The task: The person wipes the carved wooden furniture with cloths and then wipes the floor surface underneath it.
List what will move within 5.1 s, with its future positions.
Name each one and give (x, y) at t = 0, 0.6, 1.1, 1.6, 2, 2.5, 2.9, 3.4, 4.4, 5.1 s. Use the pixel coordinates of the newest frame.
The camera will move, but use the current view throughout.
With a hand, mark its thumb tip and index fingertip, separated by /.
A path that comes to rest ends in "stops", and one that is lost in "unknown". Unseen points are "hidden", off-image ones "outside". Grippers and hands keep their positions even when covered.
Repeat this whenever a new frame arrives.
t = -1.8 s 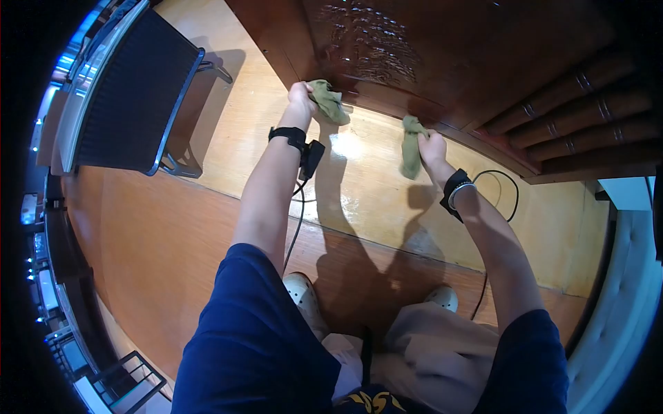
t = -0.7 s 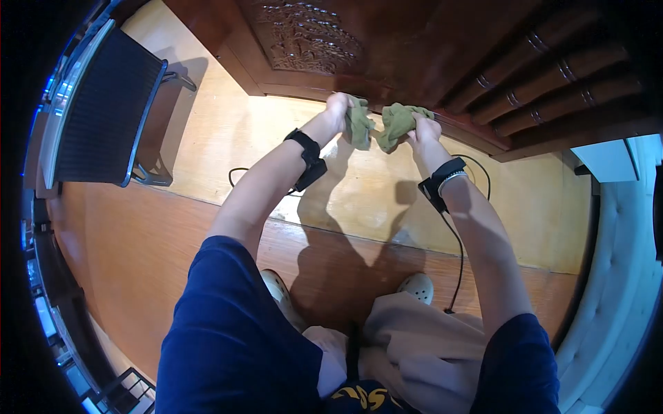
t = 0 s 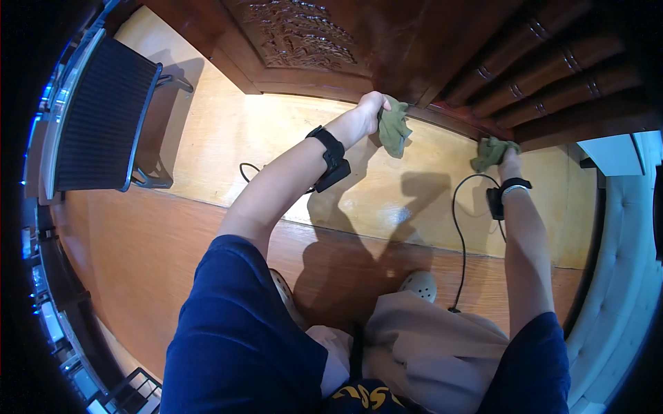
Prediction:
olive green cloth: (394, 125) (306, 98) (230, 89) (243, 58) outside (263, 0) (265, 13) (249, 4) outside outside
olive green cloth: (491, 153) (474, 139) (358, 104) (308, 67) hidden outside (379, 13) (381, 13) (381, 17) (383, 23)
left hand: (389, 106)/(398, 104) (292, 80)/(307, 72) (213, 82)/(220, 74) (222, 49)/(217, 38) unknown
right hand: (508, 143)/(502, 141) (495, 128)/(487, 124) (378, 91)/(371, 89) (321, 39)/(322, 36) unknown

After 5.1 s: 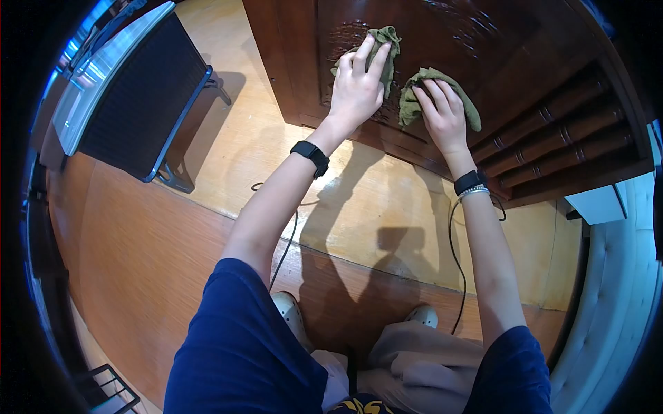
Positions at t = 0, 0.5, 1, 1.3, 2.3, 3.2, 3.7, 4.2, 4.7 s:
olive green cloth: (377, 57) (373, 67) (370, 73) (369, 76) (362, 99) (365, 98) (365, 99) (356, 114) (348, 122)
olive green cloth: (435, 95) (436, 96) (436, 96) (437, 96) (424, 132) (435, 115) (458, 61) (418, 57) (403, 75)

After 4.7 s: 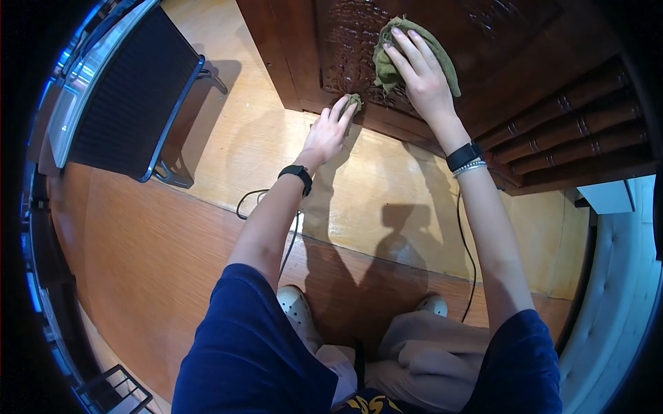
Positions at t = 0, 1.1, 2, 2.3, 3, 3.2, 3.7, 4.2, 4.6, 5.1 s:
olive green cloth: (351, 106) (367, 26) (361, 71) (359, 74) (374, 30) (369, 45) (343, 75) (334, 13) (366, 32) (361, 112)
olive green cloth: (412, 56) (416, 77) (416, 83) (416, 85) (421, 96) (420, 96) (418, 95) (464, 25) (416, 50) (398, 129)
left hand: (338, 138)/(353, 105) (364, 35)/outside (352, 94)/(361, 57) (354, 102)/(360, 62) (379, 52)/(371, 7) (366, 69)/(370, 28) (335, 100)/(345, 61) (315, 0)/outside (362, 54)/(379, 19) (347, 137)/(366, 106)
right hand: (407, 66)/(391, 46) (405, 89)/(391, 72) unknown

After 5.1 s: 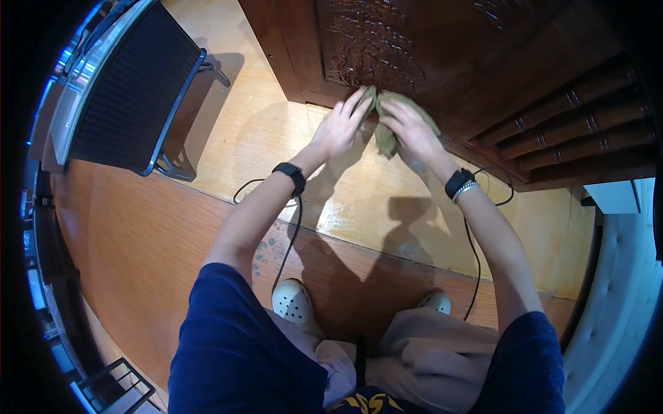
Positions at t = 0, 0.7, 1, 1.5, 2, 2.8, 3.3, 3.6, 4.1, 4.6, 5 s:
olive green cloth: (365, 103) (333, 189) (343, 172) (349, 162) (350, 162) (352, 162) (331, 155) (349, 173) (353, 179) (357, 165) (354, 156)
olive green cloth: (402, 121) (397, 190) stops
left hand: (350, 129)/(369, 98) (337, 214)/(359, 187) (352, 186)/(368, 159) (361, 176)/(368, 148) (361, 176)/(370, 147) (358, 176)/(370, 147) (340, 173)/(347, 140) (358, 191)/(372, 162) (363, 203)/(377, 169) (363, 184)/(373, 155) (360, 175)/(369, 144)
right hand: (395, 130)/(384, 118) (390, 214)/(378, 189) (392, 216)/(380, 188) (396, 212)/(380, 189) (396, 213)/(380, 189) (396, 215)/(380, 189) (396, 214)/(380, 188) (393, 212)/(380, 188) (391, 208)/(380, 188) (391, 208)/(379, 187) (393, 213)/(379, 188)

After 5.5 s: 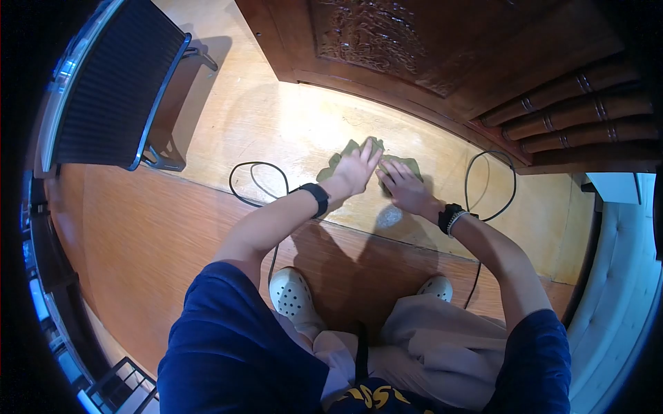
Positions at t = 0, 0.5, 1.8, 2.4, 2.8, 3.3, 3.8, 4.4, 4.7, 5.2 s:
olive green cloth: (352, 159) (352, 164) (353, 164) (353, 163) (348, 171) (339, 193) (322, 191) (286, 183) (321, 197) (322, 197)
olive green cloth: (399, 172) (400, 171) (399, 172) (399, 172) (399, 172) (411, 132) (409, 134) (389, 184) (399, 130) (377, 240)
left hand: (362, 178)/(376, 147) (360, 186)/(378, 153) (360, 186)/(378, 154) (360, 184)/(377, 154) (356, 192)/(375, 163) (343, 215)/(364, 195) (329, 208)/(338, 182) (298, 196)/(285, 172) (335, 209)/(333, 183) (335, 210)/(335, 185)
right hand: (393, 196)/(378, 169) (390, 195)/(378, 169) (391, 193)/(378, 169) (390, 193)/(379, 169) (393, 194)/(378, 168) (413, 148)/(408, 124) (404, 145)/(401, 124) (386, 197)/(374, 190) (399, 144)/(389, 124) (377, 253)/(362, 251)

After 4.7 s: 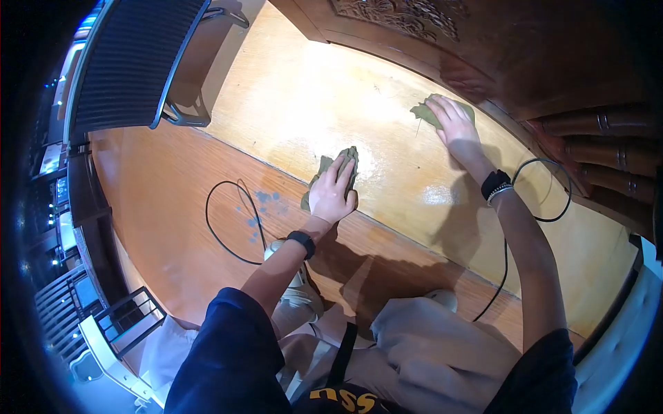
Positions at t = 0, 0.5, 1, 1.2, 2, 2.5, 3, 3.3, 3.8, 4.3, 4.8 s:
olive green cloth: (335, 174) (336, 174) (336, 174) (336, 174) (336, 174) (336, 174) (392, 231) (344, 168) (300, 143) (417, 187) (275, 132)
olive green cloth: (440, 112) (388, 234) (474, 119) (409, 177) (429, 216) (485, 184) (443, 216) (495, 150) stops
left hand: (349, 189)/(351, 160) (349, 191)/(353, 163) (349, 190)/(352, 162) (349, 189)/(352, 162) (348, 189)/(352, 163) (348, 189)/(351, 163) (404, 249)/(415, 223) (343, 173)/(352, 152) (313, 154)/(302, 130) (410, 202)/(423, 181) (274, 126)/(258, 112)
right hand: (438, 129)/(429, 102) (384, 248)/(368, 243) (463, 136)/(455, 111) (402, 194)/(388, 180) (429, 236)/(418, 224) (486, 196)/(478, 182) (440, 239)/(427, 231) (496, 167)/(488, 144) (496, 163)/(494, 136) stops

